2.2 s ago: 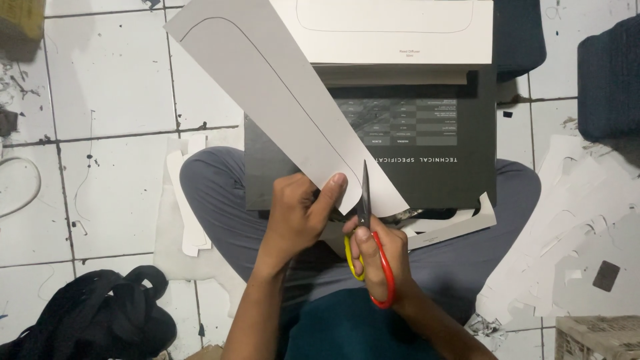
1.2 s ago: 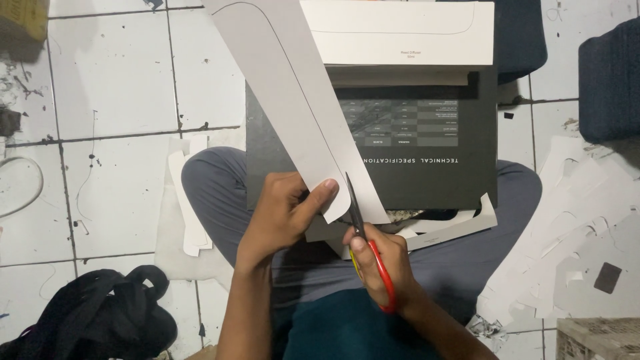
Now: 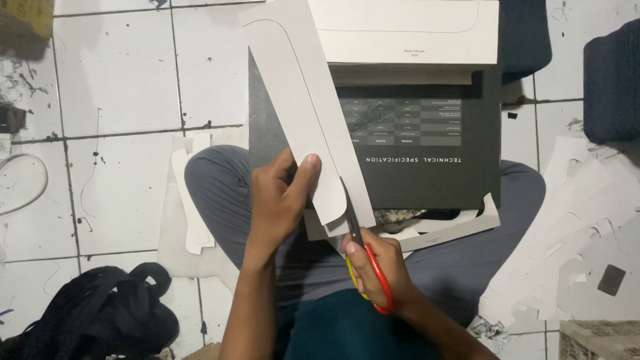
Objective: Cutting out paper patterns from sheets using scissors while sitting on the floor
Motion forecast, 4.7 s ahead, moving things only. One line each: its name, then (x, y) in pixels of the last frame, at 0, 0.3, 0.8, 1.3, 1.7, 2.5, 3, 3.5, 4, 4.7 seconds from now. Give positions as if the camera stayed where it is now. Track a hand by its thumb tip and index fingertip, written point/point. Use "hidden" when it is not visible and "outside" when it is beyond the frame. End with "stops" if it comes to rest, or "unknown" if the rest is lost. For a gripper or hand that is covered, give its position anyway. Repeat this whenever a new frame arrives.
scissors with red and yellow handles: (361, 246) (366, 245) (376, 241) (376, 241) (377, 241) (384, 243) stops
white paper pattern piece with rounded corners: (300, 120) (311, 133) (327, 141) (327, 143) (327, 144) (343, 188) (343, 188) (340, 191) (357, 229) (353, 229)
left hand: (314, 160)/(317, 171) (323, 170)/(325, 183) (339, 181)/(339, 196) (339, 182)/(339, 198) (340, 183)/(341, 197) (336, 181)/(330, 202) (335, 181)/(329, 202) (333, 183)/(331, 200) (334, 190)/(330, 204) (335, 189)/(326, 211)
right hand: (350, 246)/(343, 257) (353, 250)/(345, 252) (357, 239)/(359, 249) (360, 239)/(362, 251) (362, 240)/(364, 250) (370, 245)/(359, 239) (364, 245)/(359, 249) (360, 249)/(358, 251) stops

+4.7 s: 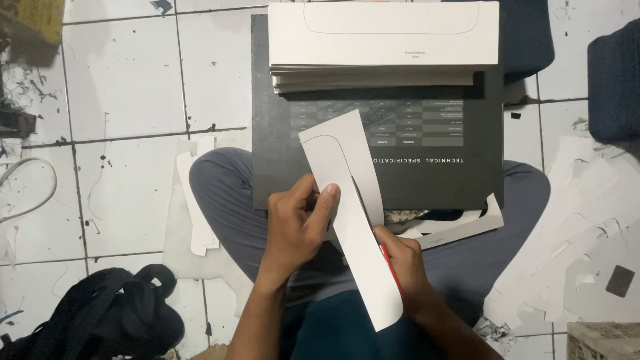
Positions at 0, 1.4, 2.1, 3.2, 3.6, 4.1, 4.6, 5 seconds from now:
scissors with red and yellow handles: (383, 249) (384, 246) (386, 237) (390, 232) (388, 232) (387, 233) (382, 236) (395, 231)
white paper pattern piece with rounded corners: (353, 230) (369, 262) (372, 265) (367, 270) (356, 270) (344, 270) (322, 265) (350, 236)
left hand: (335, 190)/(326, 212) (341, 195)/(339, 211) (350, 194)/(347, 215) (361, 201)/(361, 213) (358, 204)/(358, 215) (356, 204)/(349, 219) (348, 204)/(336, 220) (372, 238)/(373, 197)
right hand: (358, 250)/(361, 251) (362, 242)/(365, 247) (370, 238)/(364, 234) (378, 228)/(367, 224) (376, 228)/(364, 232) (373, 228)/(365, 241) (373, 231)/(360, 242) (388, 225)/(371, 230)

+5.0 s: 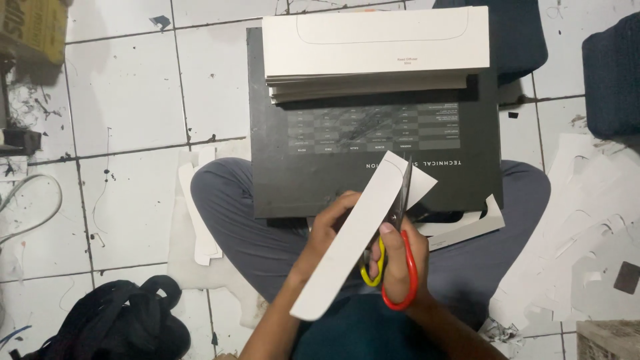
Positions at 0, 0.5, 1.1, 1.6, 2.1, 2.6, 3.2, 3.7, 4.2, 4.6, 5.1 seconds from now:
scissors with red and yellow handles: (394, 232) (389, 237) (399, 233) (399, 235) (397, 236) (396, 239) (395, 241) (395, 242) (396, 243) (401, 236) (344, 237)
white paper pattern piece with rounded corners: (350, 238) (327, 262) (323, 260) (311, 250) (296, 245) (285, 241) (280, 237) (275, 233) (275, 229) (270, 220) (304, 152)
left hand: (372, 239)/(372, 199) (373, 211)/(376, 220) (378, 215)/(379, 228) (372, 212)/(374, 225) (366, 210)/(365, 223) (360, 212)/(354, 228) (356, 213)/(351, 227) (350, 214)/(350, 224) (350, 211)/(350, 224) (340, 213)/(340, 222) (311, 211)/(305, 229)
right hand: (387, 227)/(370, 231) (378, 233)/(363, 241) (388, 228)/(378, 237) (387, 230)/(375, 231) (384, 231)/(373, 235) (384, 233)/(373, 242) (385, 237)/(373, 246) (384, 240)/(373, 248) (383, 236)/(377, 248) (391, 231)/(377, 230) (331, 236)/(327, 239)

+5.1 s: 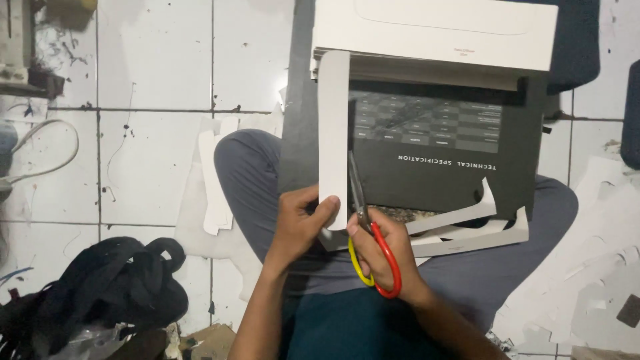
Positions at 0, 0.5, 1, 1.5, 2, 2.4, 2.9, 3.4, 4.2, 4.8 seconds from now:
scissors with red and yellow handles: (367, 230) (349, 232) (397, 227) (524, 259) (393, 186) (386, 146) (373, 143) (381, 139) (438, 175) (467, 193)
white paper pattern piece with rounded corners: (333, 140) (180, 214) (204, 195) (204, 195) hidden hidden hidden hidden hidden hidden
white paper offcut strips: (450, 232) (450, 232) (450, 232) (450, 232) (450, 232) (431, 238) (439, 273) (596, 259) (606, 262) (606, 262)
left hand: (337, 199)/(329, 217) (164, 232)/(163, 228) (240, 206)/(236, 194) (428, 276)/(437, 264) (392, 177)/(400, 153) (381, 128)/(392, 109) (368, 126)/(380, 103) (386, 126)/(384, 101) (412, 160)/(419, 130) (428, 109)/(438, 70)
right hand: (355, 227)/(349, 230) (336, 233)/(333, 235) (385, 223)/(378, 220) (509, 251)/(497, 242) (392, 218)/(406, 179) (419, 254)/(427, 224) (453, 270)/(456, 280) (573, 320)/(577, 311) (486, 235)/(491, 203) (443, 205)/(454, 175)

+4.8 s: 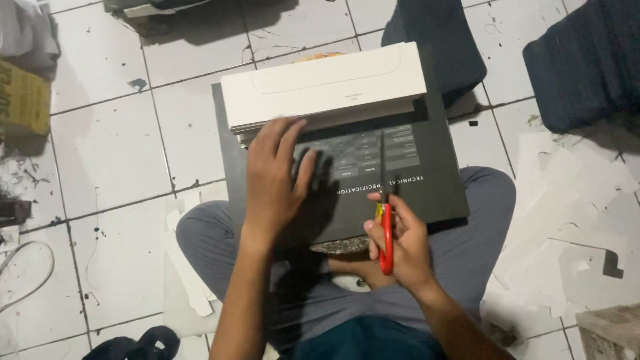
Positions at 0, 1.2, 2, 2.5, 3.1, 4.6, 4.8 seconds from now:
scissors with red and yellow handles: (384, 208) (379, 217) (404, 225) (420, 225) (413, 226) (422, 135) (432, 130)
small stack of white printed sheets: (322, 88) (313, 91) (317, 184) (310, 190) (317, 184) (308, 169) (316, 173)
left hand: (313, 152)/(305, 121) (303, 123)/(310, 54) (330, 217)/(313, 162) (316, 227)/(297, 176) (322, 217)/(324, 151) (305, 182)/(314, 182) (318, 200)/(326, 210)
right hand: (366, 225)/(370, 195) (365, 235)/(367, 204) (382, 242)/(389, 211) (396, 233)/(405, 211) (390, 237)/(399, 211) (402, 150)/(418, 123) (409, 146)/(423, 120)

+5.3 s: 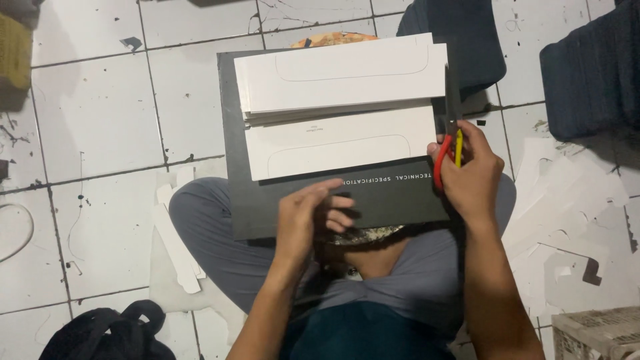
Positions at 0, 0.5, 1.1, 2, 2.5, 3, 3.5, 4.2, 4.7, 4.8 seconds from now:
scissors with red and yellow handles: (450, 135) (446, 155) (440, 191) (382, 246) (429, 197) (428, 207) (406, 241) (383, 246) stops
white sheet with printed outline: hidden hidden (299, 189) (306, 144) (302, 151) (309, 173) (290, 183) (285, 198) stops
white sheet with printed outline: hidden hidden hidden (292, 188) (322, 133) stops
left hand: (320, 187)/(332, 178) (279, 185)/(255, 158) (322, 195)/(327, 210) (303, 155)/(330, 154) (311, 153)/(311, 177) (327, 180)/(327, 206) (330, 195)/(343, 208) (341, 207)/(349, 222) (343, 207)/(353, 215) (344, 207)/(354, 216)
right hand: (428, 145)/(454, 124) (428, 164)/(455, 143) (411, 196)/(431, 180) (370, 249)/(362, 245) (426, 186)/(410, 188) (424, 183)/(409, 224) (402, 245)/(382, 220) (368, 245)/(356, 225) (374, 243)/(360, 229) (375, 243)/(360, 231)

